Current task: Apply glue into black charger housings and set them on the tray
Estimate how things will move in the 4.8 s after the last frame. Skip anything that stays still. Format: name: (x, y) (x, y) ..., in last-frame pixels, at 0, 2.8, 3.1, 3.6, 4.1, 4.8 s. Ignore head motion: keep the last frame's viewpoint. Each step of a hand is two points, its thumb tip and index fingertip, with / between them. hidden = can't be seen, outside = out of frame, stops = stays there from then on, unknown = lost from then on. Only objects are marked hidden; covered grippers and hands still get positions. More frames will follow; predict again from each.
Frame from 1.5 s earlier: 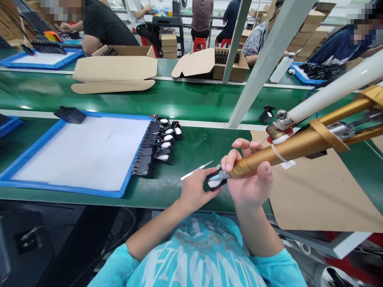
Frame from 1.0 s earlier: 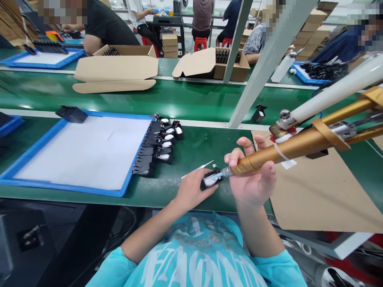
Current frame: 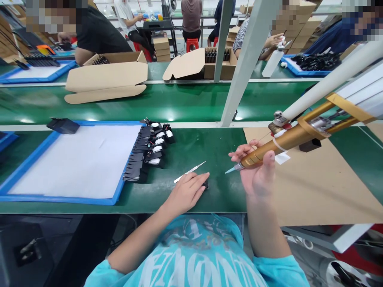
gold glue dispenser gun: (290, 140) hidden (276, 136) (282, 132) (288, 134) (284, 145)
black charger housing: (203, 184) (78, 127) stops
black charger housing: (236, 116) (236, 116) (161, 93) (192, 178) (204, 193) (196, 191)
left hand: (203, 188)/(210, 176) (163, 108)/(159, 91) (181, 117)/(180, 98) (189, 186)/(204, 168) (209, 201)/(217, 182) (199, 199)/(199, 185)

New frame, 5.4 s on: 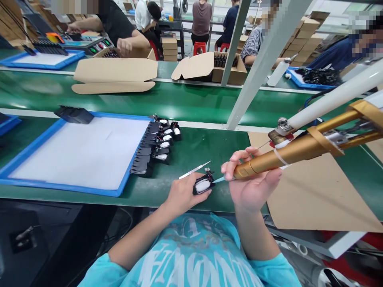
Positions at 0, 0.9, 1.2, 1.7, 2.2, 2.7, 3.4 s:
gold glue dispenser gun: (293, 151) (289, 148) (286, 147) (285, 146) (292, 143) (289, 133) (292, 139)
black charger housing: (203, 184) (205, 182) (212, 183) (210, 179) (205, 177) (205, 182) (206, 183)
left hand: (208, 190)/(204, 177) (210, 187)/(206, 174) (218, 188)/(214, 174) (215, 185)/(209, 172) (212, 183)/(212, 170) (209, 185)/(215, 178) (211, 186)/(213, 180)
right hand: (284, 169)/(248, 152) (281, 162)/(246, 144) (279, 164)/(246, 146) (276, 161)/(246, 141) (286, 160)/(259, 141) (282, 148)/(260, 134) (287, 154)/(267, 138)

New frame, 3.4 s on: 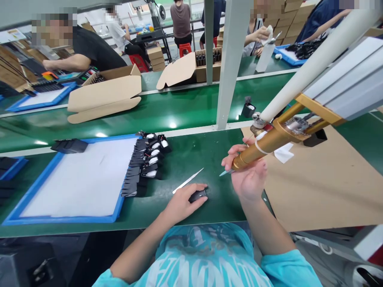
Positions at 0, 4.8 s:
gold glue dispenser gun: (271, 141) (257, 145)
black charger housing: (199, 195) (85, 146)
black charger housing: (248, 109) (198, 203)
left hand: (205, 198)/(206, 190) (194, 219)/(213, 207)
right hand: (267, 159)/(245, 142) (260, 147)/(244, 136)

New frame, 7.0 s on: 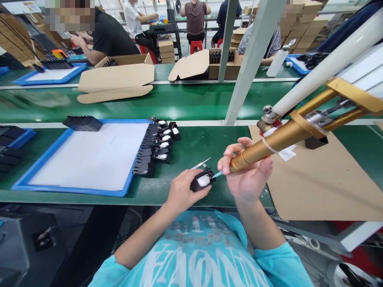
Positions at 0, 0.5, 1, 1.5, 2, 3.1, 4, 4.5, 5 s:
gold glue dispenser gun: (280, 138) (281, 138) (276, 134) (278, 134) (282, 128) stops
black charger housing: (202, 180) (203, 179) (214, 178) (213, 176) (206, 175) (207, 177) stops
left hand: (208, 185)/(203, 173) (209, 183)/(204, 172) (219, 183)/(215, 169) (218, 181)/(213, 169) (211, 175)/(209, 163) (212, 176)/(216, 173) (211, 176)/(216, 170) (214, 178)/(216, 171) (211, 177)/(219, 162)
right hand: (274, 154)/(242, 143) (273, 154)/(242, 138) (270, 151)/(241, 137) (276, 151)/(245, 133) (282, 143)/(256, 126) (286, 145)/(259, 133) (283, 143)/(262, 135) (286, 144)/(261, 137) (286, 143)/(264, 135)

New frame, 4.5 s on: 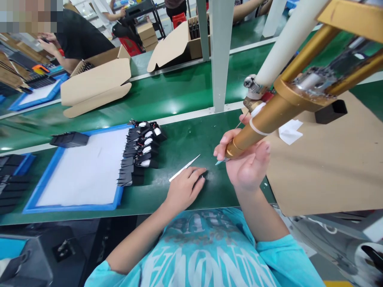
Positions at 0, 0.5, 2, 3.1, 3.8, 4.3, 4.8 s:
gold glue dispenser gun: (269, 117) (269, 116) (286, 95) (289, 90) (294, 77) (297, 74) (292, 76)
black charger housing: (199, 178) (197, 179) (171, 197) (177, 197) (194, 179) (193, 180) (198, 180)
left hand: (203, 179)/(206, 170) (199, 179)/(206, 161) (165, 179)/(190, 170) (177, 189)/(190, 172) (207, 186)/(203, 161) (202, 181)/(203, 172) (202, 180)/(203, 171)
right hand: (272, 139)/(241, 132) (272, 138)/(243, 129) (265, 125)/(260, 111) (266, 122)/(261, 111) (260, 115)/(268, 103) (264, 114)/(272, 101) (259, 118)/(270, 102)

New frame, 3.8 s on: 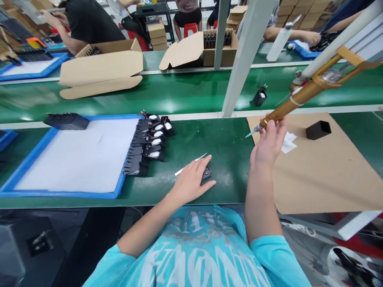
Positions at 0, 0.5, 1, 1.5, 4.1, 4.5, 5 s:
gold glue dispenser gun: (302, 96) (303, 94) (300, 95) (298, 95) hidden (296, 101) (293, 101)
black charger housing: (204, 173) (202, 175) (205, 176) (206, 175) (76, 118) (89, 122) (89, 122)
black charger housing: (260, 96) (260, 96) (260, 96) (260, 96) (260, 96) (260, 96) (161, 82)
left hand: (214, 181)/(212, 158) (210, 176)/(211, 168) (209, 176)/(210, 168) (213, 174)/(209, 168) (90, 121)/(79, 112) (142, 104)/(131, 86) (174, 107)/(172, 88)

